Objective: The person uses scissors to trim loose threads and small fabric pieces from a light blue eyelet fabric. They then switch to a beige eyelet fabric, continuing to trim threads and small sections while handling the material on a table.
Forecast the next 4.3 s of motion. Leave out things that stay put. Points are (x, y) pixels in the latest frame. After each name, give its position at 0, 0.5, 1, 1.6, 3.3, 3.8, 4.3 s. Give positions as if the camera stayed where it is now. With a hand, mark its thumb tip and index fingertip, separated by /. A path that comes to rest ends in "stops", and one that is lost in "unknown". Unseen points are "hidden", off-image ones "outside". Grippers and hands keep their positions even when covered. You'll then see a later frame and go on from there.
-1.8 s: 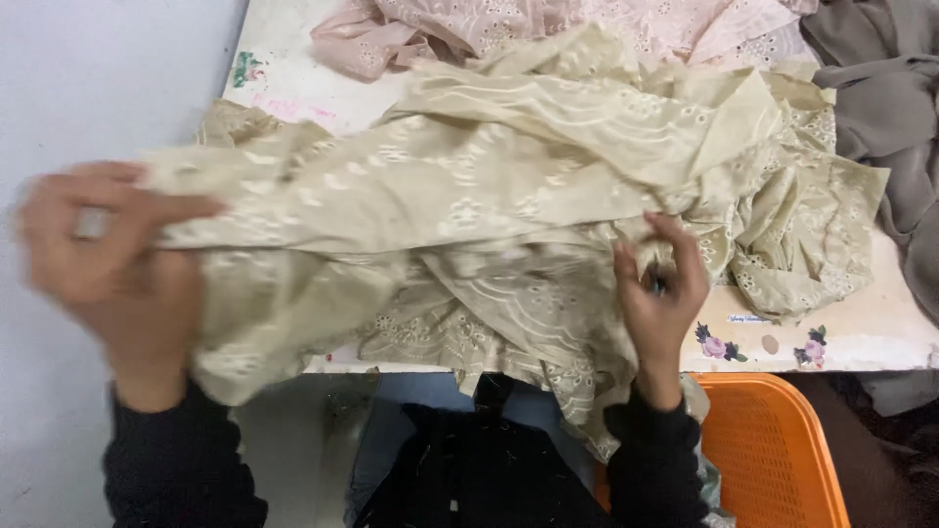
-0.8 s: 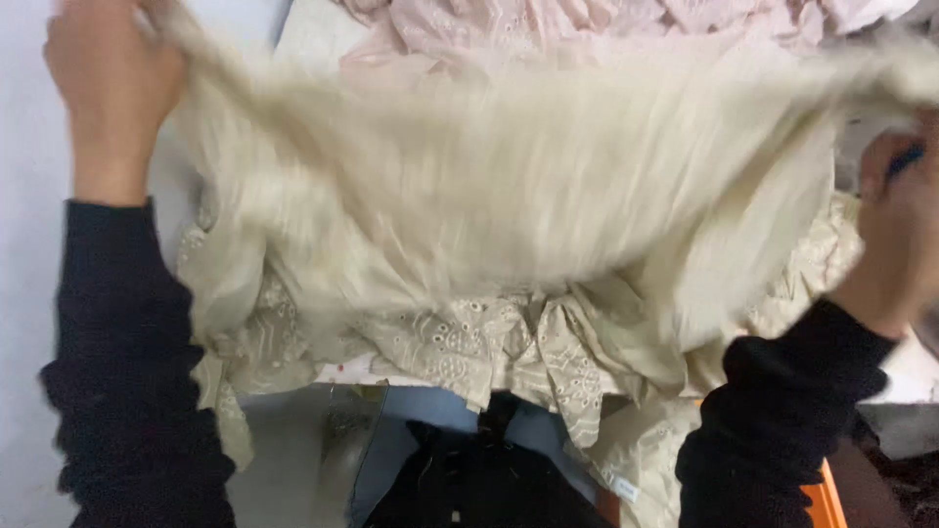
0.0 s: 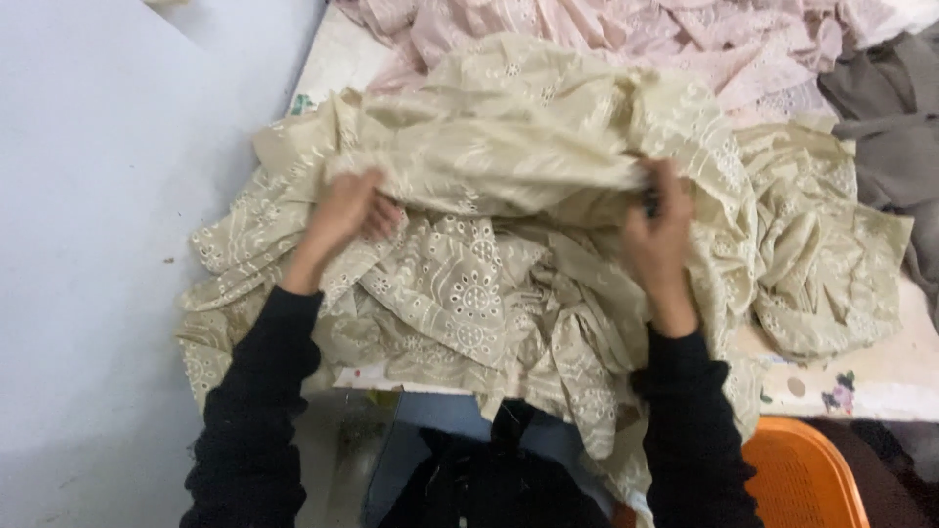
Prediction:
beige eyelet garment: (514, 147) (507, 126) (431, 196) (464, 190) (435, 210) (481, 223) (525, 236)
teal-handled thread snips: (648, 194) (914, 220) (767, 287) (675, 315) (574, 355) (581, 371) (587, 387)
left hand: (380, 166)/(397, 211) (71, 65)/(91, 93) (127, 36)/(99, 8) (359, 118)/(381, 103) (478, 332)/(493, 341) (372, 288)/(341, 248) (460, 332)/(457, 309)
right hand: (635, 204)/(632, 170) (877, 195)/(904, 166) (689, 285)/(695, 227) (648, 310)/(657, 292) (537, 341)/(535, 338) unknown

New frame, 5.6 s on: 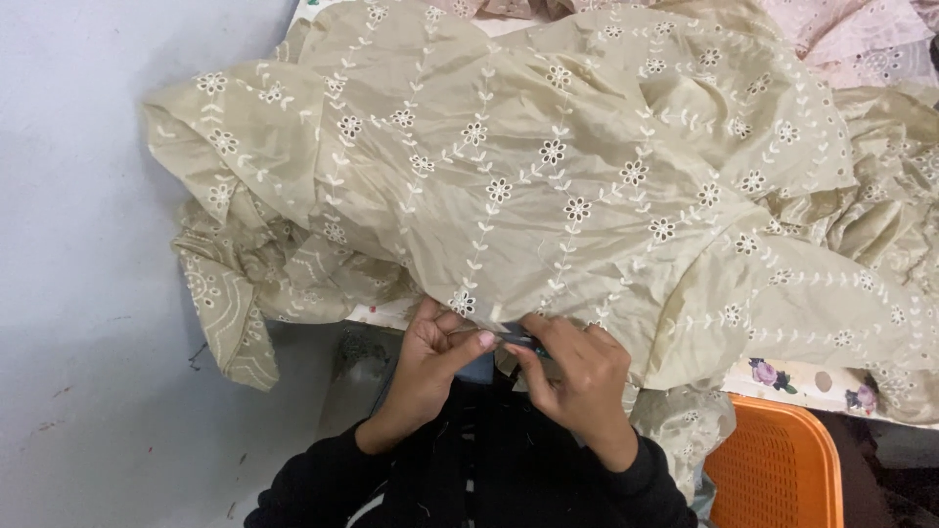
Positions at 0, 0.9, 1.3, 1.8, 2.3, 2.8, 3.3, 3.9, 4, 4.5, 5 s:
beige eyelet garment: (521, 191) (514, 191) (521, 186) (548, 194) (548, 193) (554, 197) (559, 190) (562, 196) (562, 196) (532, 184) (519, 187)
teal-handled thread snips: (522, 340) (513, 360) (531, 363) (661, 300) (647, 296) (614, 325) (559, 322) (557, 324) (557, 324) (609, 342) (590, 344)
left hand: (489, 339)/(472, 287) (472, 341)/(427, 318) (454, 249)/(453, 254) (490, 287)/(485, 263) (474, 262)/(477, 275) (478, 270)/(495, 280) (495, 290)/(504, 303) (502, 310)/(507, 314) (502, 310)/(506, 314) outside (379, 267)/(373, 248)
right hand: (513, 339)/(521, 327) (487, 350)/(529, 344) (542, 332)/(535, 332) (626, 281)/(627, 278) (616, 278)/(617, 277) (588, 305)/(619, 284) (553, 324)/(574, 309) (551, 329)/(573, 312) (551, 328)/(573, 311) (580, 326)/(622, 310) (570, 333)/(572, 310)

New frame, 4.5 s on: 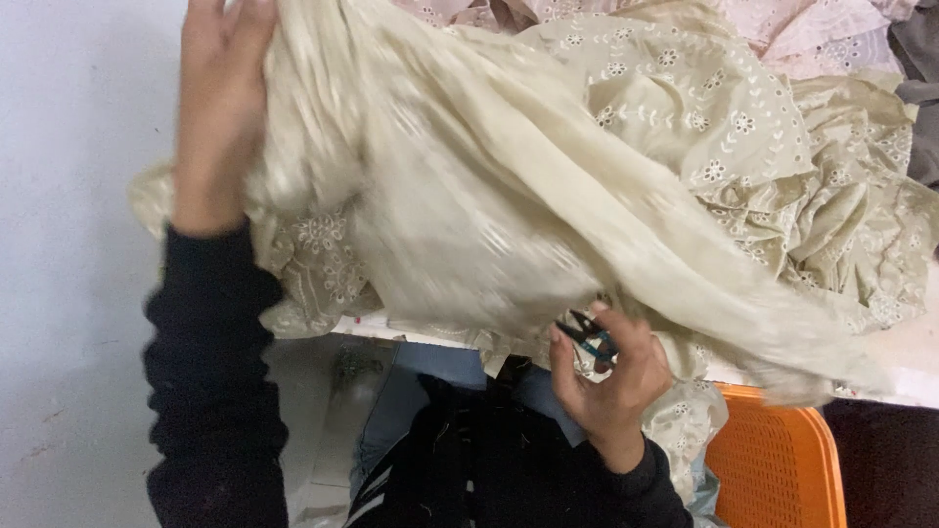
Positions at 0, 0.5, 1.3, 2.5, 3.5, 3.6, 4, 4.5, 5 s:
beige eyelet garment: (506, 191) (491, 194) (490, 183) (485, 189) (493, 197) (493, 198) (496, 200) (492, 202) (490, 206)
teal-handled thread snips: (588, 339) (569, 343) (515, 336) (481, 379) (541, 334) (545, 346) (529, 357) stops
left hand: (260, 3)/outside (361, 279)/(356, 261) (416, 321)/(388, 280) (440, 361)/(424, 327) (469, 327)/(474, 333) (467, 325)/(477, 331) (477, 330)/(484, 336) (470, 326)/(472, 329) (474, 330)/(479, 331)
right hand: (560, 325)/(598, 307) (550, 333)/(551, 310) (483, 341)/(506, 315) (467, 355)/(485, 335) (524, 346)/(534, 313) (525, 350)/(533, 330) (510, 356)/(511, 343) (518, 357)/(522, 343) (512, 355)/(529, 343)

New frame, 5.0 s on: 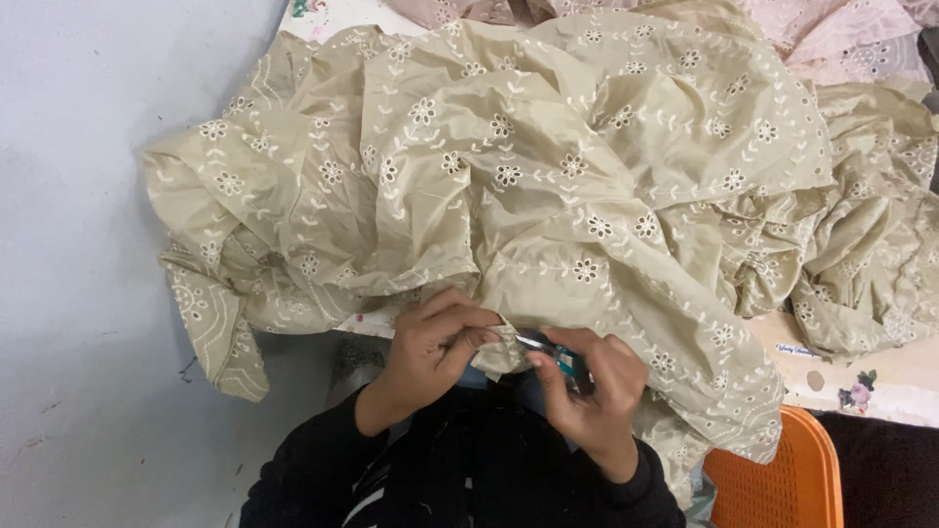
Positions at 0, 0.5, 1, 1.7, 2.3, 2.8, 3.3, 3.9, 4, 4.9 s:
beige eyelet garment: (514, 198) (514, 197) (557, 203) (536, 175) (532, 181) (533, 190) (531, 193) (540, 187) (539, 190) (525, 195)
teal-handled thread snips: (555, 355) (555, 371) (919, 387) (670, 199) (530, 279) (655, 328) (655, 348) (616, 347) (586, 347) (559, 337)
left hand: (492, 325)/(497, 326) (503, 363)/(512, 361) (455, 240)/(487, 227) (391, 111)/(384, 91) (493, 261)/(500, 248) (506, 303)/(510, 259) (546, 301)/(531, 293) (523, 266)/(516, 265) (526, 267)/(522, 267) (520, 309)/(507, 288)
right hand: (531, 351)/(548, 340) (509, 379)/(541, 330) (753, 378)/(783, 336) (660, 200)/(681, 191) (543, 290)/(535, 254) (634, 284)/(621, 291) (633, 296)/(620, 311) (590, 340)/(615, 320) (562, 338)/(590, 322) (543, 327)/(569, 335)

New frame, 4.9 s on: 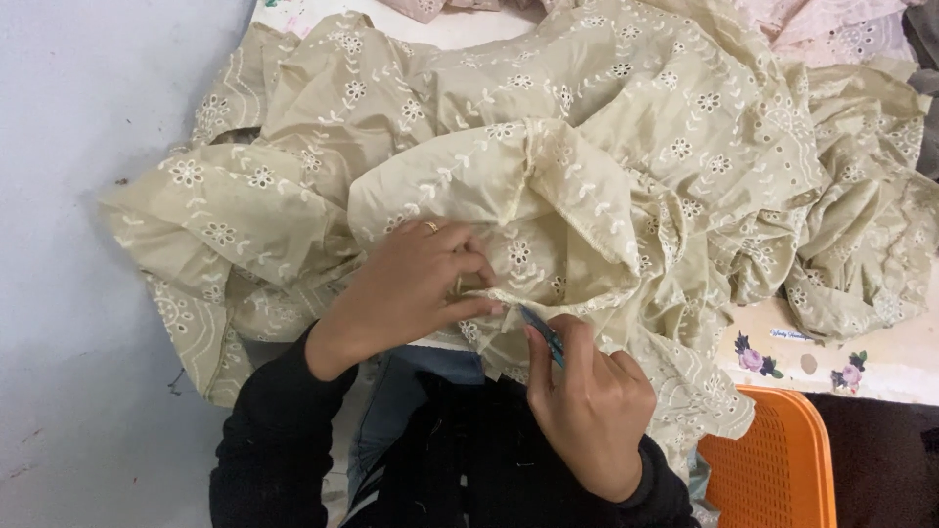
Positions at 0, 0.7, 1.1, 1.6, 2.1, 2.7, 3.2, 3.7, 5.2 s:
teal-handled thread snips: (546, 334) (513, 305) (572, 327) (535, 391) (572, 374) (575, 398) (559, 373) (533, 365) (576, 375)
left hand: (505, 308)/(492, 286) (496, 278)/(482, 275) (487, 297)/(482, 254) (477, 357)/(491, 344) (468, 375)/(497, 359) (522, 367)/(523, 352) (502, 347)/(509, 336) (503, 345)/(511, 337) (501, 357)/(510, 330)
right hand: (529, 325)/(556, 332) (501, 298)/(527, 309) (541, 319)/(572, 279) (559, 345)/(552, 353) (527, 364)/(527, 346) (549, 376)/(534, 364) (542, 373)/(575, 368) (530, 366)/(562, 370) (562, 369)/(531, 344)

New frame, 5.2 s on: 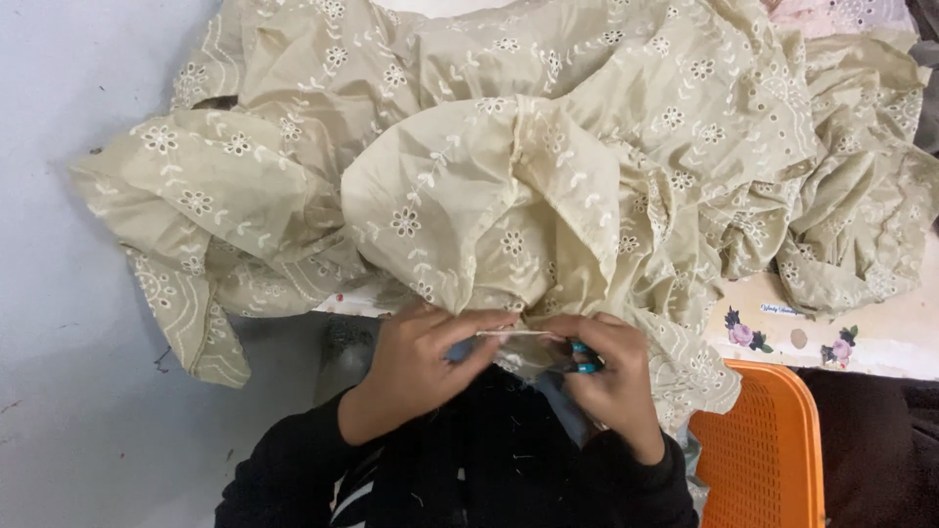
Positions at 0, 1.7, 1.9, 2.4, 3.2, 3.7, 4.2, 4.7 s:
beige eyelet garment: (491, 169) (497, 173) (499, 171) (558, 191) (637, 186) (634, 202) (646, 212) (650, 215)
teal-handled thread snips: (580, 359) (563, 359) (570, 370) (726, 307) (922, 228) (607, 296) (533, 307) (500, 284)
left hand: (503, 341)/(513, 314) (515, 347)/(532, 336) (513, 351)/(530, 337) (340, 165)/(297, 141) (401, 185)/(380, 153) (508, 299)/(506, 261) (468, 276)/(455, 288) (478, 280)/(470, 281)
right hand: (565, 353)/(534, 329) (549, 355)/(573, 344) (545, 367)/(563, 335) (905, 385)/(912, 351) (906, 225)/(937, 226) (581, 302)/(599, 266) (505, 308)/(535, 295) (491, 283)/(530, 311)

